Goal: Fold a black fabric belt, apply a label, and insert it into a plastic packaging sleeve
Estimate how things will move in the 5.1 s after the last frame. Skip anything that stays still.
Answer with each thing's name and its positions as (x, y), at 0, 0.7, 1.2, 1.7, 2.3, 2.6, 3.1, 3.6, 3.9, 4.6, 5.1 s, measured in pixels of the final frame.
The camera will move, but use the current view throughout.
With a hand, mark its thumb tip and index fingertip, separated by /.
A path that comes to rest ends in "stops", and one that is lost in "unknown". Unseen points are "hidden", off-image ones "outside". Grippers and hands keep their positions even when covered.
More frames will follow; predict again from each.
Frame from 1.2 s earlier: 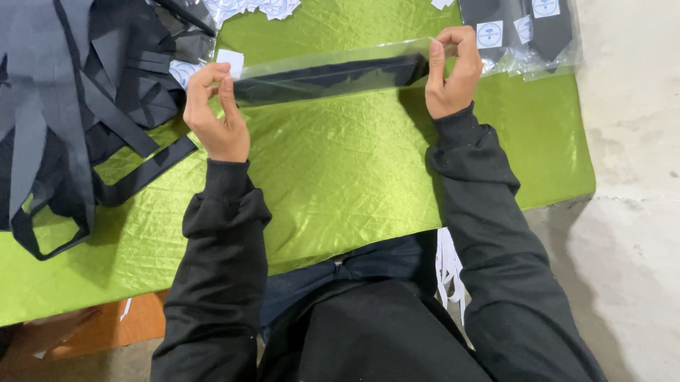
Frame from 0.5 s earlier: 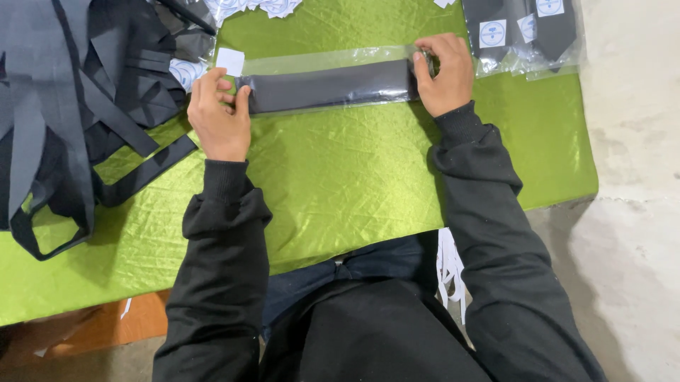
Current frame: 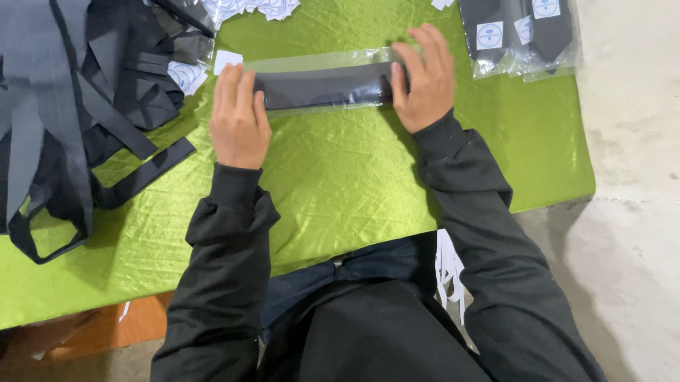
left hand: (255, 91)/(252, 74) (291, 106)/(278, 72) (291, 106)/(283, 73) (292, 107)/(284, 75) (270, 93)/(244, 64) (252, 92)/(240, 79) (280, 100)/(269, 64) (289, 103)/(269, 67) stops
right hand: (397, 60)/(396, 49) (288, 88)/(284, 53) (332, 77)/(336, 43) (409, 64)/(414, 33) (432, 55)/(434, 38) (399, 65)/(397, 59) (264, 94)/(254, 64) (301, 88)/(297, 55) (303, 89)/(299, 54) (327, 88)/(326, 52) (369, 80)/(380, 40)

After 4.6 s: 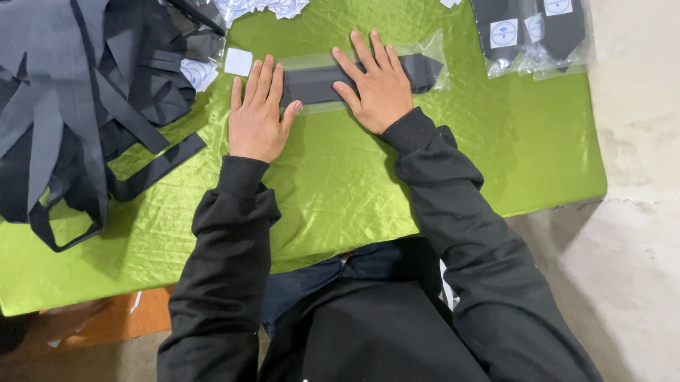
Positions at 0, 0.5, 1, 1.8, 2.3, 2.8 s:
black necktie in clear plastic sleeve: (344, 81) (345, 79) (356, 77) (354, 92) (331, 27) (357, 76)
left hand: (298, 102)/(278, 65) (298, 101)/(279, 65) (296, 99)/(276, 59) (282, 87)/(267, 76) (332, 137)/(302, 74) (343, 192)/(330, 201)
right hand: (335, 84)/(335, 49) (377, 76)/(389, 36) (434, 67)/(442, 34) (309, 133)/(307, 83) (337, 50)/(323, 37) (361, 44)/(364, 18)

